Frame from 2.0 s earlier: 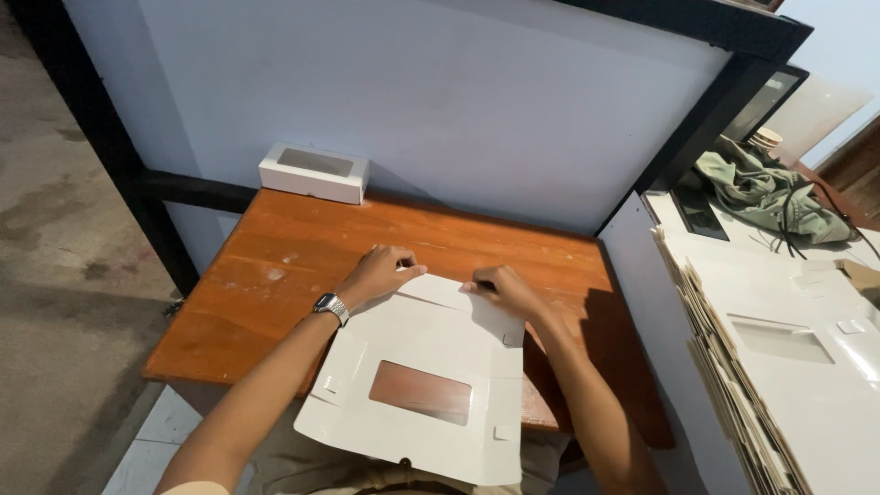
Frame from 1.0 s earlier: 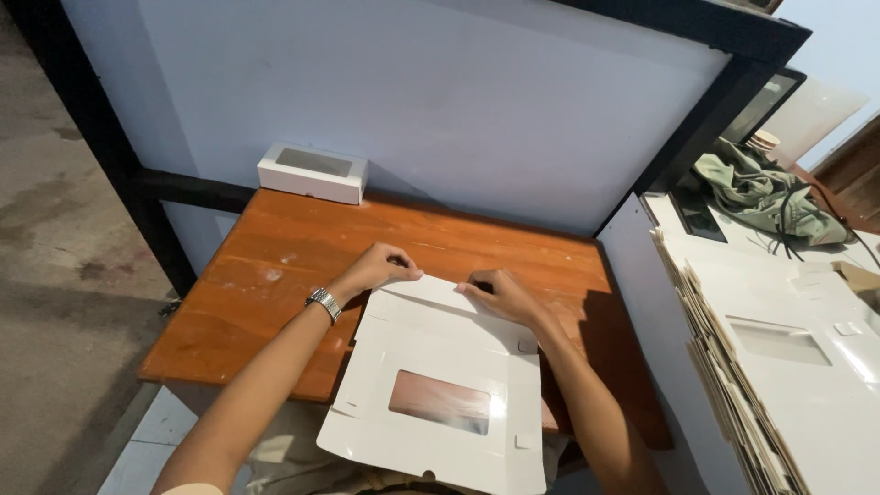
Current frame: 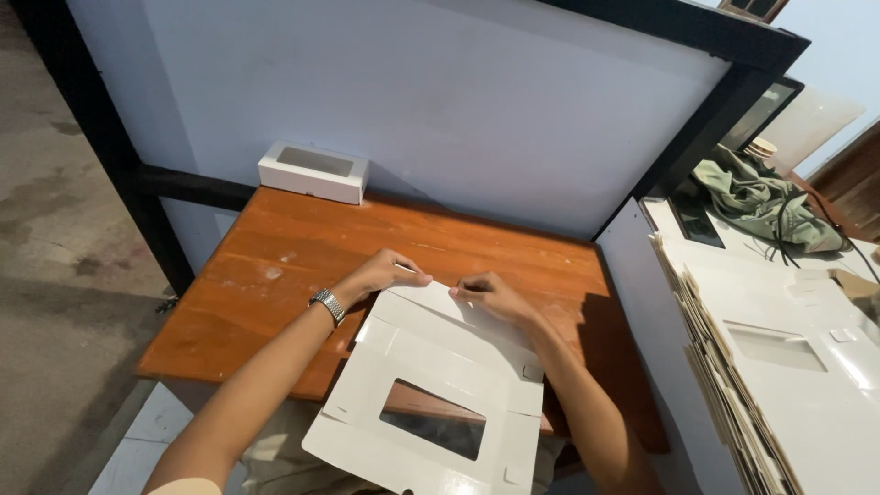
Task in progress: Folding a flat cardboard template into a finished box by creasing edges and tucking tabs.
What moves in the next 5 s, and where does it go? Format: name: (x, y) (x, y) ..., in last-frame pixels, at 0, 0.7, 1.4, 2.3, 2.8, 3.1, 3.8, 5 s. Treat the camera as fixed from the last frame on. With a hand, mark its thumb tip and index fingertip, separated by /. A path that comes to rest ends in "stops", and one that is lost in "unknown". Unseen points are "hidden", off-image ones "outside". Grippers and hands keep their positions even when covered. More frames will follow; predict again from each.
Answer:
white windowed cardboard box template: (441, 374) (448, 382) (451, 389) (450, 385) (447, 378) (450, 384) (440, 379) (429, 348)
left hand: (432, 283)/(427, 278) (430, 296)/(428, 287) (430, 301)/(428, 293) (439, 297)/(436, 293) (431, 287)/(430, 278) (443, 288)/(435, 292) (443, 287)/(424, 298) (410, 267)/(404, 267)
right hand: (450, 295)/(458, 304) (446, 297)/(455, 303) (438, 293)/(446, 304) (444, 296)/(460, 311) (455, 300)/(475, 316) (453, 298)/(473, 314) (458, 301)/(480, 317) (490, 286)/(504, 306)

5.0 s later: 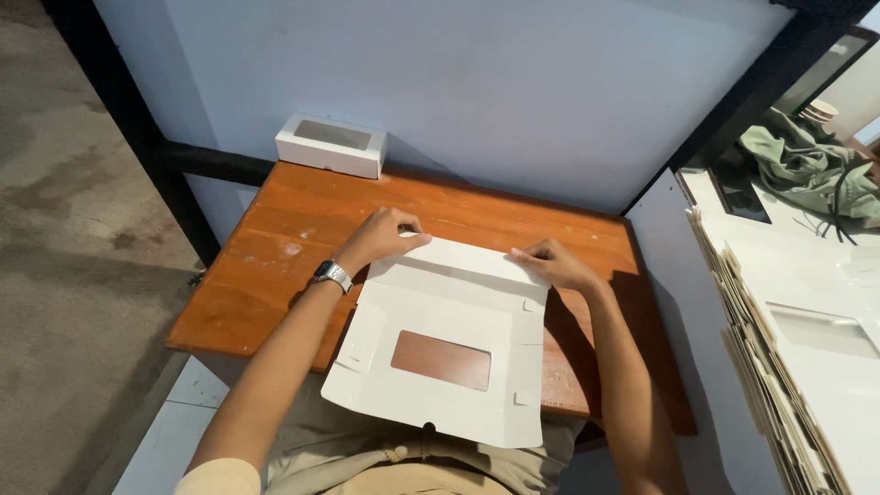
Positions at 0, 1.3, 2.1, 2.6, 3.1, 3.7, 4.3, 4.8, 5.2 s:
white windowed cardboard box template: (448, 323) (451, 320) (464, 293) (483, 270) (471, 276) (465, 282) (467, 280) (463, 291) (469, 288)
left hand: (429, 241)/(423, 241) (432, 229)/(431, 214) (416, 231)/(413, 201) (451, 270)/(446, 256) (437, 248)/(428, 236) (415, 221)/(417, 213) (413, 240)/(425, 232) (432, 249)/(426, 245) (423, 255)/(427, 229)
right hand: (512, 260)/(526, 281) (509, 256)/(516, 267) (524, 264)/(518, 238) (569, 215)/(541, 232) (504, 264)/(500, 244) (498, 269)/(492, 251) (506, 267)/(495, 259) (494, 269)/(482, 258) (531, 239)/(510, 257)

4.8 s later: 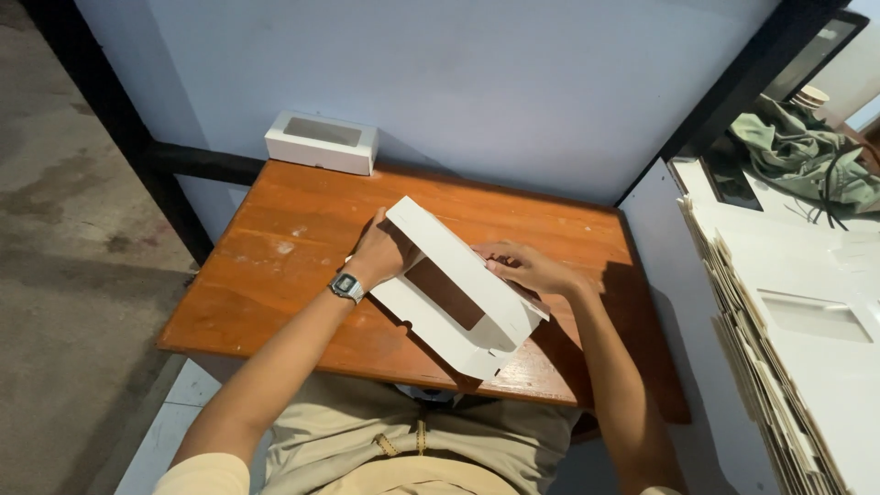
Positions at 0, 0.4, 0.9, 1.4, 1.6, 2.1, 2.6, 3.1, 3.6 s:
white windowed cardboard box template: (454, 285) (459, 281) (472, 262) (462, 247) (460, 245) (457, 247) (465, 255) (473, 292) (460, 313)
left hand: (422, 243)/(417, 239) (413, 249)/(416, 223) (414, 220)/(410, 216) (413, 219)/(409, 213) (404, 209)/(399, 208) (403, 220)/(403, 205) (406, 217)/(409, 207) (381, 228)/(429, 239) (451, 273)/(461, 274)
right hand: (484, 261)/(471, 251) (520, 230)/(501, 249) (536, 254)/(541, 220) (531, 246)/(531, 224) (534, 245)/(533, 227) (532, 248)/(528, 207) (537, 240)/(528, 228) (540, 250)/(522, 234) (513, 241)/(499, 231)

